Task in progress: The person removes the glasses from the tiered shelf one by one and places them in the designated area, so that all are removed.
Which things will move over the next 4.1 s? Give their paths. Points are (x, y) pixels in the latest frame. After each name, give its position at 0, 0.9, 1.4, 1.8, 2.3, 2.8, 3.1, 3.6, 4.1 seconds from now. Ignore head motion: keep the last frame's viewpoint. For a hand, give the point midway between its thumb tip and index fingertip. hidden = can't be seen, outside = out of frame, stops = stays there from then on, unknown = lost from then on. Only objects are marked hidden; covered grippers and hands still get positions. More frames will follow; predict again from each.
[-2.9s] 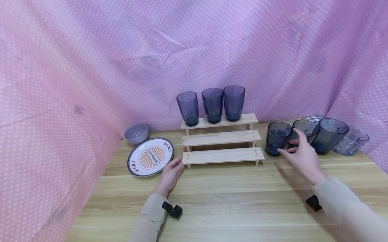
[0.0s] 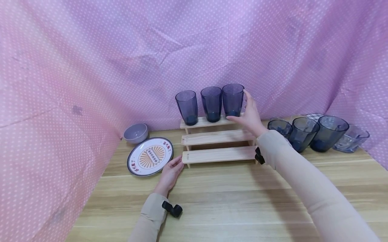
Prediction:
dark blue tinted glass: (233, 101) (233, 101) (233, 101) (233, 102) (236, 105) (239, 105) (242, 106) (250, 120) (263, 133)
right hand: (236, 103) (234, 99) (234, 99) (235, 99) (237, 103) (242, 103) (247, 104) (257, 118) (273, 133)

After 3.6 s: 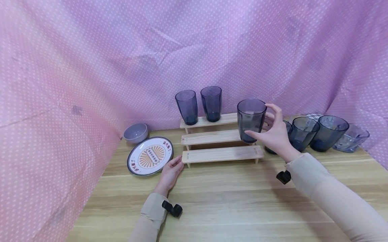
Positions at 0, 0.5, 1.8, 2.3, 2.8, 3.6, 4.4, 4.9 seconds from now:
dark blue tinted glass: (250, 120) (263, 133) hidden hidden (366, 154) (366, 152) stops
right hand: (257, 118) (272, 133) unknown

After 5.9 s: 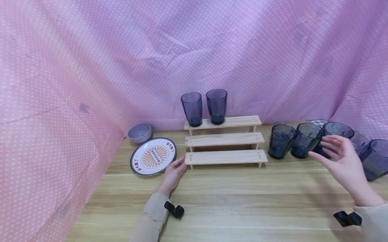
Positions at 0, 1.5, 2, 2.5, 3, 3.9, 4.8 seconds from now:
right hand: (321, 143) (244, 126) (231, 117) (226, 109) (219, 103) (217, 103) (219, 108)

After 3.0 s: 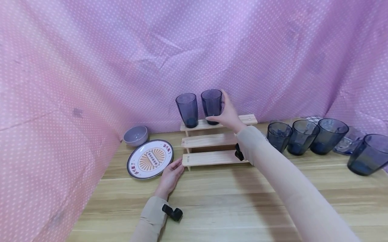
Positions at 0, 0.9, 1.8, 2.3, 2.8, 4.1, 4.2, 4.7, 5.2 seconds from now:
dark blue tinted glass: (212, 107) (211, 107) (214, 111) (220, 110) (227, 120) (268, 149) (274, 150) (303, 154) (325, 157)
right hand: (213, 103) (212, 103) (214, 108) (221, 106) (229, 118) (274, 149) (280, 150) (310, 151) (332, 149)

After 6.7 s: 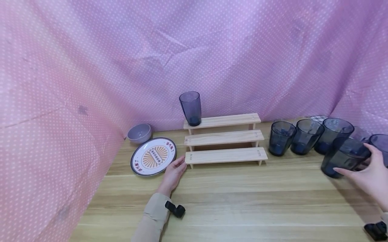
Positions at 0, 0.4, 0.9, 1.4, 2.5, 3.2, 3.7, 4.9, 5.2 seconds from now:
right hand: (354, 158) (359, 157) (363, 154) (369, 157) (276, 149) (234, 131) (216, 119) (192, 105) (192, 106)

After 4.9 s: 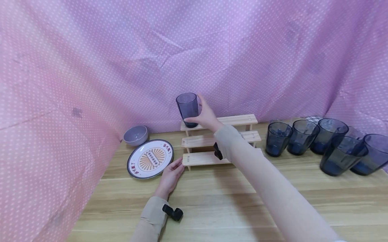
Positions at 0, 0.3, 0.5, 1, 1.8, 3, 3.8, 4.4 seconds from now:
dark blue tinted glass: (188, 110) (188, 110) (188, 110) (188, 110) (192, 114) (210, 126) (246, 147) (270, 155)
right hand: (189, 106) (188, 107) (188, 108) (189, 108) (193, 112) (214, 126) (253, 147) (277, 153)

